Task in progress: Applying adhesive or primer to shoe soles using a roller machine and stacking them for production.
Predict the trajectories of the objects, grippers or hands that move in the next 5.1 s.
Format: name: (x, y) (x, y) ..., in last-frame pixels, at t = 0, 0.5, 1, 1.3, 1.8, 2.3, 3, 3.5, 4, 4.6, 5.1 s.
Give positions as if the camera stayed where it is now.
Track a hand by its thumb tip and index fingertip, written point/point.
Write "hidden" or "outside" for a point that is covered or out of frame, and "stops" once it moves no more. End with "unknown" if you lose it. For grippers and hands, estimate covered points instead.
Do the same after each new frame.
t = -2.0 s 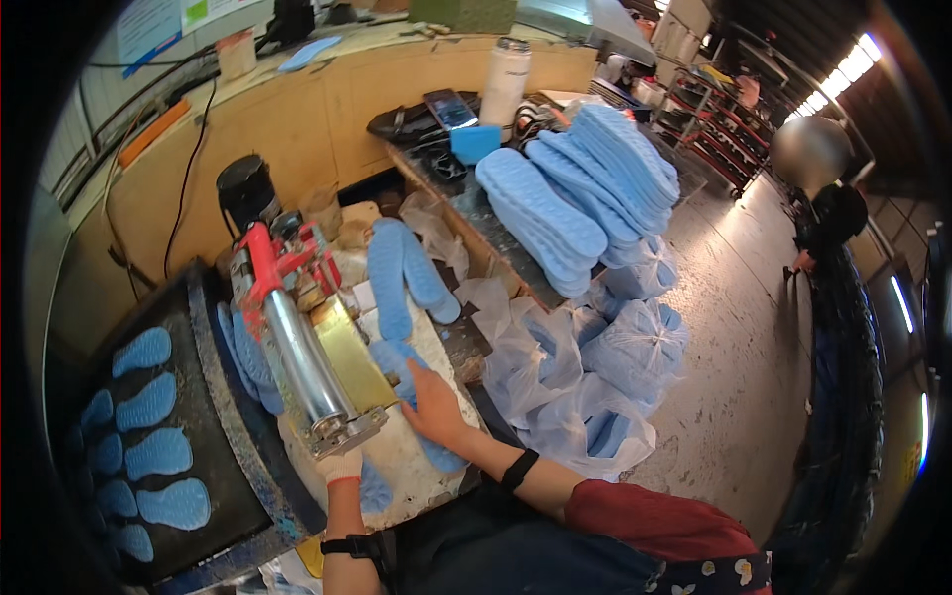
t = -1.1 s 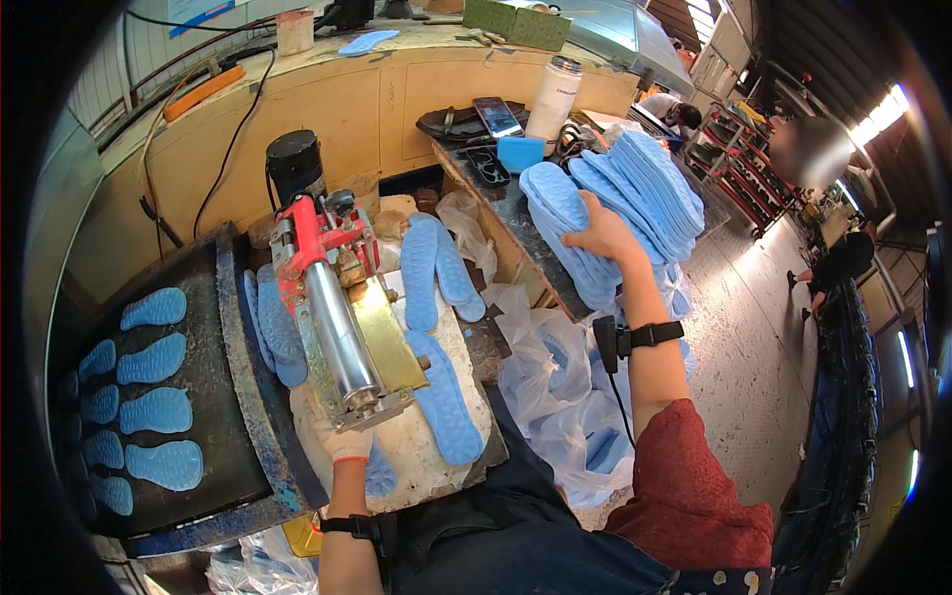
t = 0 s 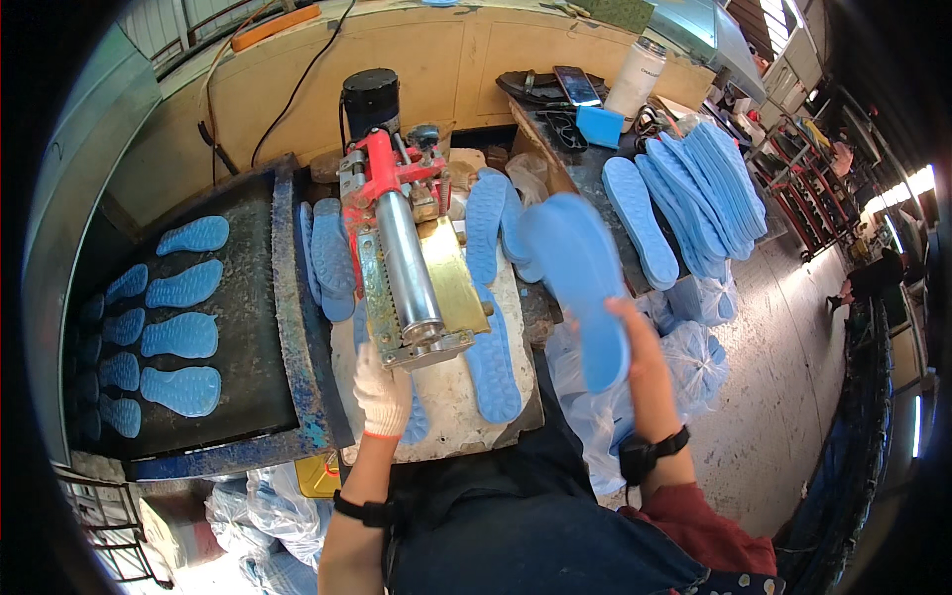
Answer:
small stack of blue soles: (580, 283) (452, 395) (400, 399) (394, 403) (393, 404) (393, 393) (383, 377) (384, 396) stops
thick stack of blue soles: (726, 178) (726, 178) (726, 178) (722, 170) (723, 174) (722, 169) (499, 373) stops
blue shoe sole: hidden hidden hidden hidden hidden hidden hidden (515, 265) (435, 271) (375, 284) (340, 380)
left hand: (397, 367)/(381, 339) (431, 385)/(423, 348) (367, 372)/(367, 363) (363, 372)/(364, 363) (366, 375)/(365, 358) (371, 380)/(371, 341) (365, 373)/(329, 332) (284, 398)/(265, 359) (292, 272)/(318, 211) (306, 290)/(339, 265) (308, 359)/(361, 349)
right hand: (608, 302)/(587, 287) (469, 413)/(460, 350) (682, 192)/(702, 174) (720, 174)/(752, 156) (729, 179)/(750, 166) (722, 199)/(757, 161) (508, 339)/(519, 304) (532, 284)/(528, 255) (505, 294)/(506, 258) (492, 333)/(492, 318) (412, 357)/(410, 331)

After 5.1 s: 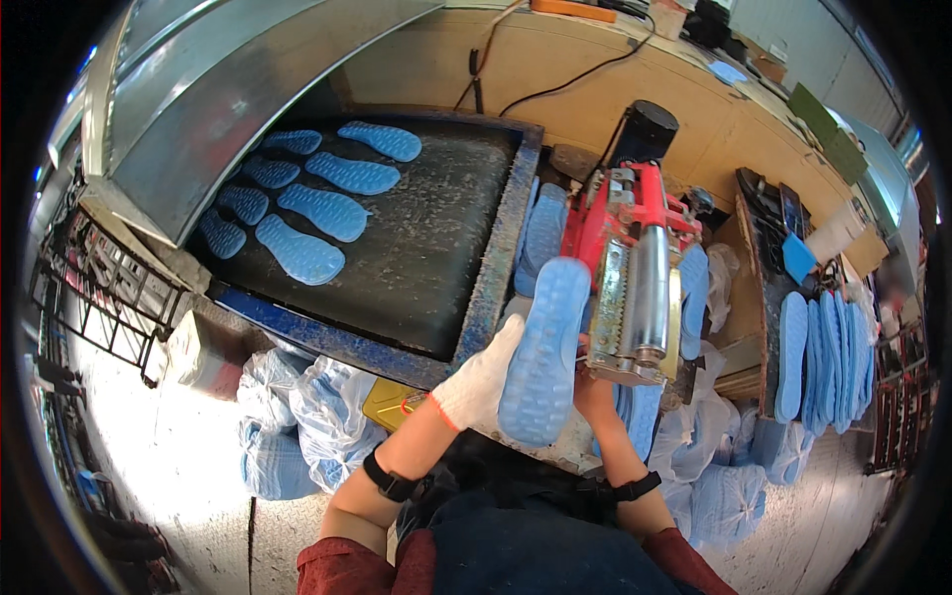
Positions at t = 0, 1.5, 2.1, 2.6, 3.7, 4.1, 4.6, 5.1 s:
blue shoe sole: (543, 350) (366, 254) stops
blue shoe sole: hidden (664, 293) (601, 282) (535, 379) (404, 206) stops
blue shoe sole: hidden hidden hidden hidden (675, 325) (668, 299) (636, 293) (583, 280)
left hand: (518, 315)/(554, 333) (617, 216)/(607, 181) (560, 267)/(581, 260) (523, 340)/(552, 333) (421, 206)/(415, 196) (543, 259)/(530, 229) (616, 258)/(596, 200) (564, 290)/(572, 262)
right hand: (563, 362)/(576, 339) (688, 346)/(698, 323) (639, 384)/(660, 363) (639, 386)/(644, 371) (663, 372)/(665, 355) (692, 340)/(701, 307) (665, 358)/(684, 336) (630, 373)/(633, 357)

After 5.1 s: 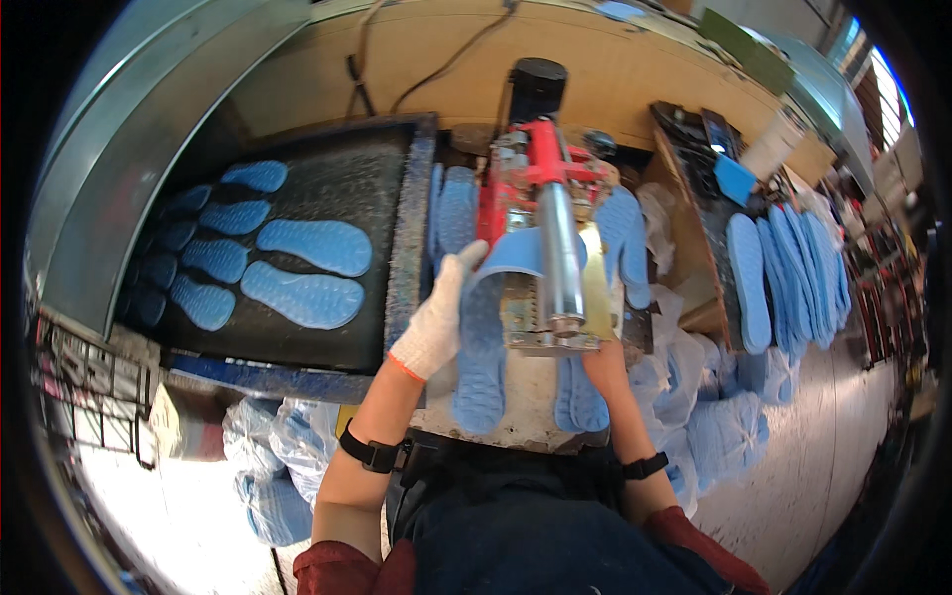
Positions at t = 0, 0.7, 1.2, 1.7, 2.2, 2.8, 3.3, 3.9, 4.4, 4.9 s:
small stack of blue soles: (479, 361) (479, 361) (479, 361) (479, 361) (479, 361) (479, 361) (479, 361) (479, 361) (488, 359) (500, 378)
blue shoe sole: (498, 257) (362, 221) (335, 195) (297, 200) stops
blue shoe sole: hidden hidden hidden (608, 252) (569, 247) (487, 257) (389, 270) (320, 160) stops
left hand: (469, 276)/(476, 243) (313, 201)/(344, 184) (294, 165)/(303, 175) (411, 236)/(425, 215) (468, 180)/(477, 162) (452, 262)/(477, 251) (369, 236)/(407, 221) (314, 140)/(326, 155) (496, 334)/(450, 295) (505, 335)/(479, 291)
right hand: (579, 338)/(578, 321) (515, 340)/(525, 331) (604, 328)/(600, 310) (640, 285)/(632, 255) (615, 297)/(631, 264) (587, 339)/(589, 316) (591, 343)/(602, 321) (584, 351)/(593, 329) (577, 347)/(614, 320) (546, 347)/(586, 309)

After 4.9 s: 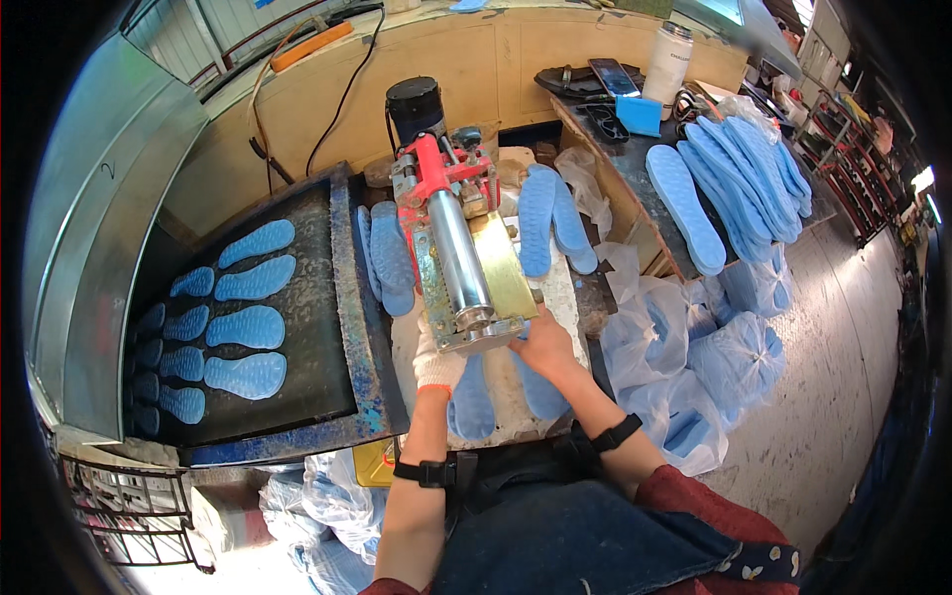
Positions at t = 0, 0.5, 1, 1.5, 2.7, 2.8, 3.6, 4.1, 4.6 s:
small stack of blue soles: (467, 384) (463, 384) (463, 390) (465, 386) (437, 366) stops
blue shoe sole: hidden hidden hidden (558, 281) (543, 232) (519, 235) (478, 271) (435, 330) (327, 352)
left hand: (467, 342)/(430, 310) (461, 337)/(421, 310) (458, 344)/(414, 324) (464, 344)/(423, 312) (418, 331)/(380, 309) (386, 329)/(355, 301) (372, 280)/(379, 245) (384, 333)/(425, 318) (280, 362)/(303, 341)
right hand: (508, 341)/(533, 292) (522, 339)/(541, 291) (525, 339)/(537, 294) (559, 310)/(558, 281) (578, 256)/(547, 224) (561, 253)/(523, 227) (537, 324)/(537, 316) (479, 347)/(469, 323) (496, 329)/(501, 311)

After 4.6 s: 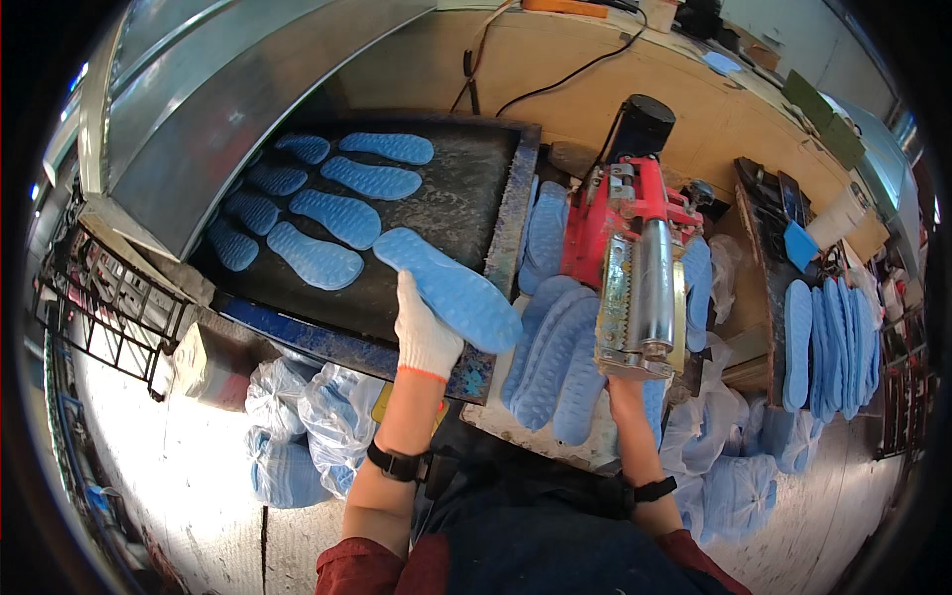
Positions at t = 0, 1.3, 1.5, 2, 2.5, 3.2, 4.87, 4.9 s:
blue shoe sole: hidden (645, 291) (650, 291) (562, 338) (485, 241) (481, 232) stops
blue shoe sole: hidden hidden hidden hidden hidden (637, 358) (557, 310) (554, 322)
left hand: (403, 273)/(434, 266) (604, 225)/(596, 190) (572, 242)/(577, 217) (541, 310)/(576, 319) (441, 214)/(478, 210) (418, 219)/(415, 203) (531, 304)/(544, 292) (530, 303)/(543, 302)
right hand: (602, 355)/(610, 341) (681, 355)/(694, 340) (638, 381)/(658, 358) (635, 388)/(654, 361) (636, 391)/(654, 365) (632, 373)/(648, 364) (552, 358)/(558, 338) (554, 357)/(560, 336)

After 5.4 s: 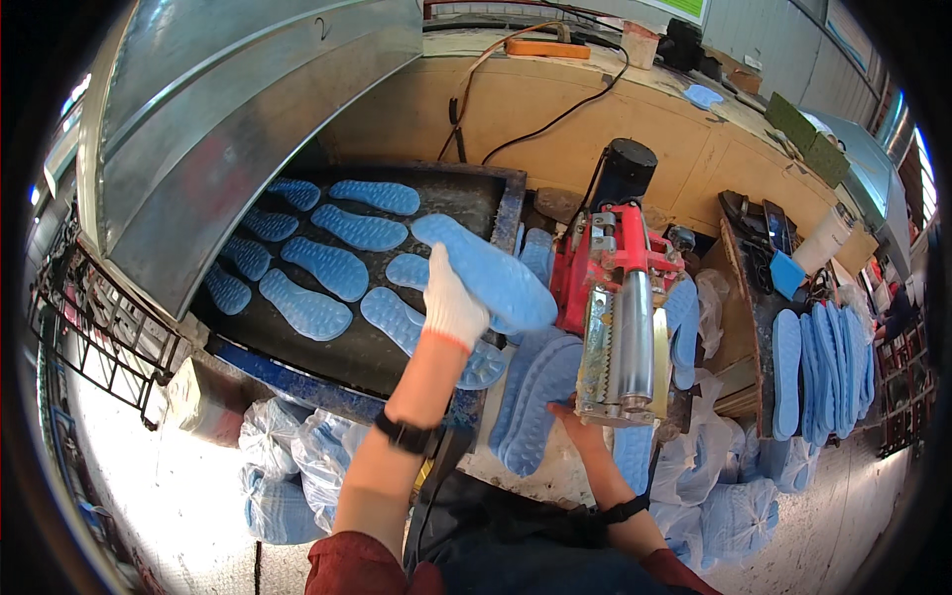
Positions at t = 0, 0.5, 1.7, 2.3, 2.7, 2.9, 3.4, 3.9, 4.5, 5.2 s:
small stack of blue soles: (534, 399) (534, 399) (534, 399) (534, 399) (534, 399) (534, 399) (534, 399) (534, 399) (580, 466) (540, 425)
blue shoe sole: (485, 271) (478, 234) (485, 240) stops
blue shoe sole: hidden hidden (639, 337) (593, 326) (537, 378) (514, 382) (486, 187) (492, 195) stops
left hand: (441, 247)/(464, 247) (438, 210)/(455, 220) (581, 254)/(587, 232) (547, 307)/(554, 294) (528, 386)/(527, 350) (501, 318)/(533, 325) (456, 167)/(469, 177) (504, 192)/(485, 182) (557, 418)/(561, 395) (569, 340)/(585, 313)
right hand: (546, 406)/(569, 388) (536, 411)/(559, 389) (681, 367)/(683, 339) (627, 415)/(627, 404) (626, 419)/(624, 411) (622, 421)/(626, 411) (621, 430)/(624, 420) (625, 418)/(637, 401) (576, 427)/(572, 427) (619, 421)/(612, 415)

